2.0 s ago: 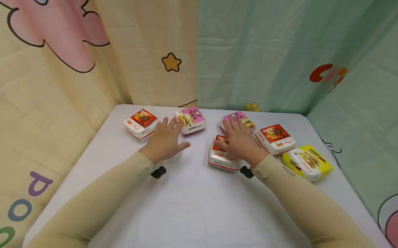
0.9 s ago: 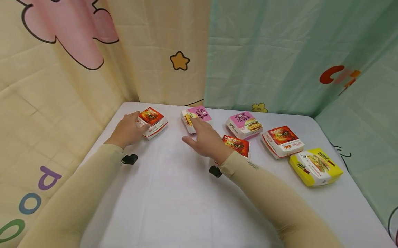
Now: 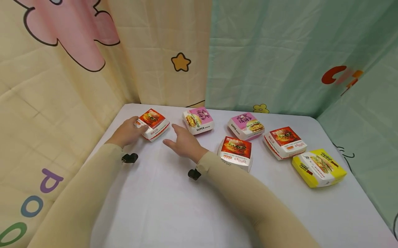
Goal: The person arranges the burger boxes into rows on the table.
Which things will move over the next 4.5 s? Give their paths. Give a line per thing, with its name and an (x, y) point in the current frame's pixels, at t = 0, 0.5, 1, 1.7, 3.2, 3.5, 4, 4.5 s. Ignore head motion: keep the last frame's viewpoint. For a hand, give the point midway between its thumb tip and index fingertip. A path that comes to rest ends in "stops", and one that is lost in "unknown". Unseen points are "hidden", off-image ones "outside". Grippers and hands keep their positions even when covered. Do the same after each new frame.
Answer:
red and white burger box: (153, 124) (155, 127) (158, 128) (158, 129) (163, 143) stops
left hand: (140, 121) (144, 125) (147, 129) (147, 129) (154, 139) (155, 140) stops
right hand: (166, 133) (161, 134) (160, 136) (162, 134) (169, 142) (170, 143) stops

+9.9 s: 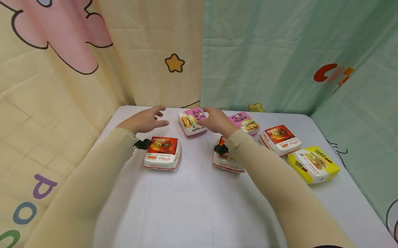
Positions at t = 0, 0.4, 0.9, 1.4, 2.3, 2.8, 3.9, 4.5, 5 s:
pink and white burger box: (193, 121) (193, 121) (194, 121) (194, 122) (189, 122) (184, 123) (180, 123) (176, 124) (173, 124)
left hand: (165, 116) (172, 116) (179, 116) (182, 118) (176, 121) (171, 122) (167, 124) (162, 124) (159, 125)
right hand: (198, 116) (200, 116) (201, 117) (201, 122) (195, 126) (191, 123) (186, 124) (181, 124) (178, 124)

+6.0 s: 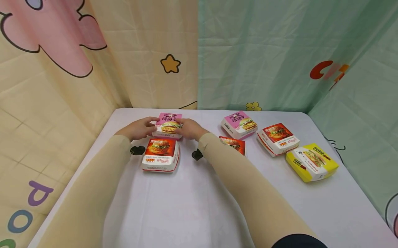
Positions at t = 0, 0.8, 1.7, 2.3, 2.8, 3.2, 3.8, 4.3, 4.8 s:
left hand: (157, 124) (157, 125) (157, 125) (156, 126) (156, 125) (152, 119) (173, 112) (202, 128) (216, 144)
right hand: (173, 125) (173, 125) (173, 125) (173, 125) (174, 124) (178, 120) (199, 111) (224, 131) (234, 148)

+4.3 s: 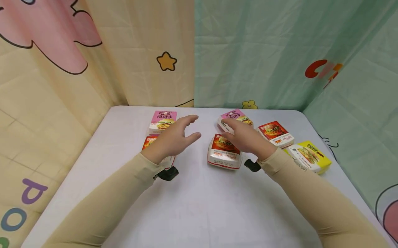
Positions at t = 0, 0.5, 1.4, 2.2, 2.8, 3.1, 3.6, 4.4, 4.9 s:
red and white burger box: (225, 151) (225, 150) (224, 152) (224, 151) (224, 152) (222, 151) (215, 146) (209, 138) (205, 133)
left hand: (198, 126) (213, 142) (217, 148) (217, 149) (216, 148) (213, 147) (207, 143) (200, 135) (196, 131)
right hand: (220, 129) (230, 146) (230, 151) (230, 152) (229, 151) (226, 150) (221, 147) (214, 140) (211, 135)

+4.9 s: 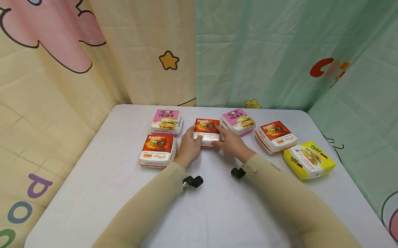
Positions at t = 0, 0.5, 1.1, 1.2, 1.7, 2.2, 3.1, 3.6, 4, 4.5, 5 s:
red and white burger box: (206, 132) (205, 131) (204, 128) (204, 128) (203, 127) stops
left hand: (197, 130) (195, 128) (193, 127) (193, 126) (192, 125) stops
right hand: (212, 134) (211, 131) (209, 129) (209, 129) (208, 127) stops

